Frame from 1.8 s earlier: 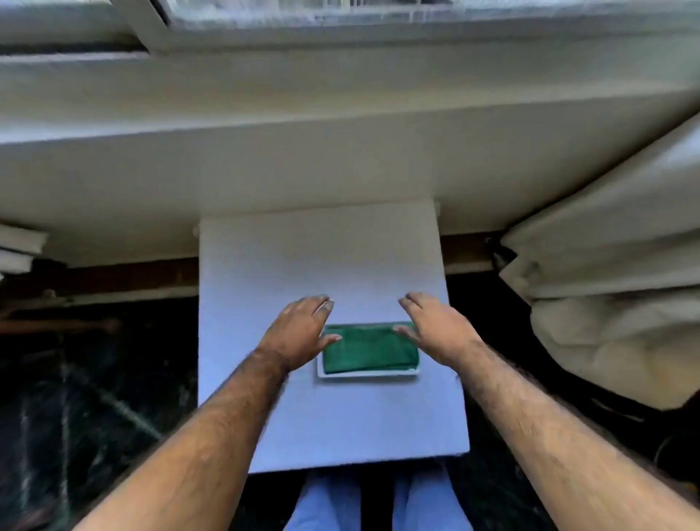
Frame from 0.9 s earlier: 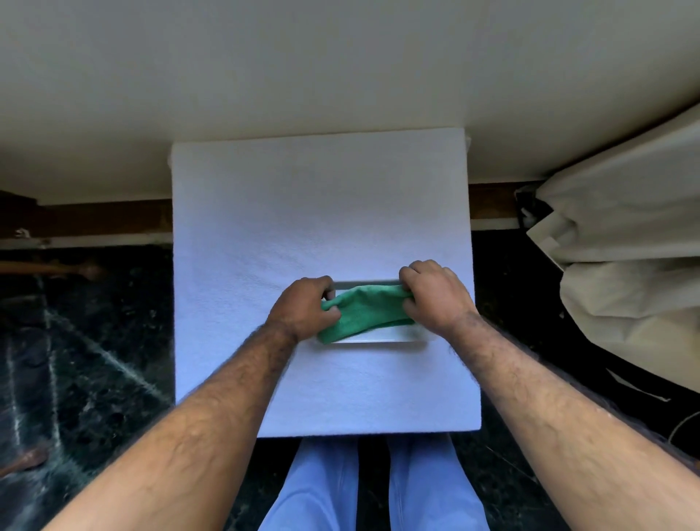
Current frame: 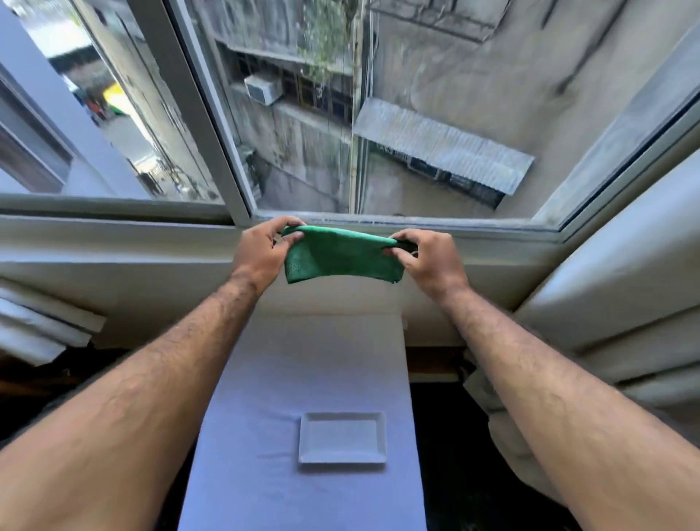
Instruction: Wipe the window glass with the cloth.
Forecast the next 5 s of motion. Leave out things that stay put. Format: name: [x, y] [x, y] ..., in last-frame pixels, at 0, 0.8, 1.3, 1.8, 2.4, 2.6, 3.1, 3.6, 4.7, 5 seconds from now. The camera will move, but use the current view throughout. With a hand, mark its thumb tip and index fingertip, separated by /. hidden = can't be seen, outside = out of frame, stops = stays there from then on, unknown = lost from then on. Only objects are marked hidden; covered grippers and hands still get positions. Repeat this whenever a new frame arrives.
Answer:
folded green cloth: [342, 254] outside hidden hidden hidden hidden hidden hidden hidden hidden
left hand: [299, 234]/[302, 226] outside unknown
right hand: [390, 247]/[392, 238] outside unknown

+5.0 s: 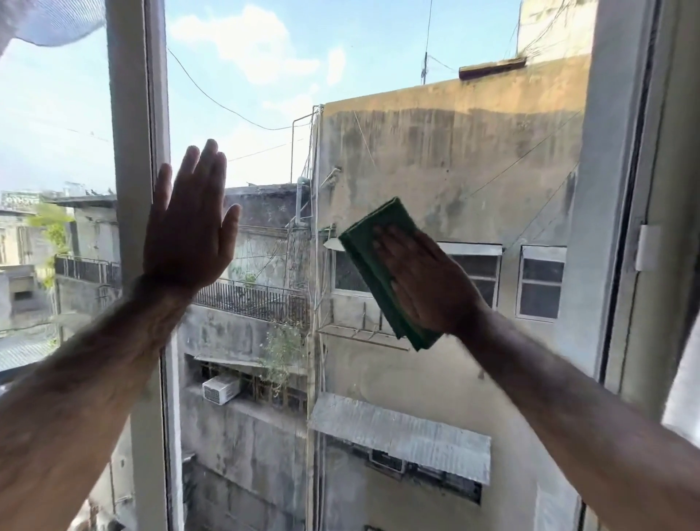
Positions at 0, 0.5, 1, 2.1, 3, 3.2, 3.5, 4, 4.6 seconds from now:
folded green cloth: [397, 274] [420, 241] [408, 200] [435, 238] [404, 179] [331, 257] [355, 270] [354, 271] [359, 265]
left hand: [232, 204]/[211, 150] [234, 203]/[215, 150] [233, 204]/[213, 150] [234, 205]/[216, 151] [233, 205]/[214, 151] [232, 206]/[214, 153] [236, 206]/[220, 151] [319, 239]/[303, 225] [308, 231]/[303, 220]
right hand: [389, 277]/[375, 238] [419, 235]/[440, 206] [408, 192]/[420, 159] [430, 231]/[440, 197] [397, 176]/[418, 141] [328, 273]/[312, 228] [357, 274]/[339, 238] [357, 274]/[344, 254] [389, 304]/[402, 299]

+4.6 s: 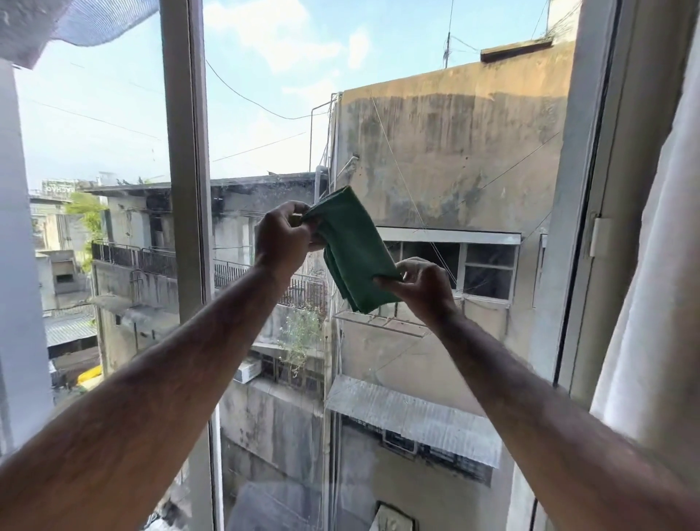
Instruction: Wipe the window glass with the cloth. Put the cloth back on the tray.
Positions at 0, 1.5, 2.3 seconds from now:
folded green cloth: [353, 251] outside outside
left hand: [313, 224]/[310, 215] outside outside
right hand: [377, 282]/[388, 278] outside outside

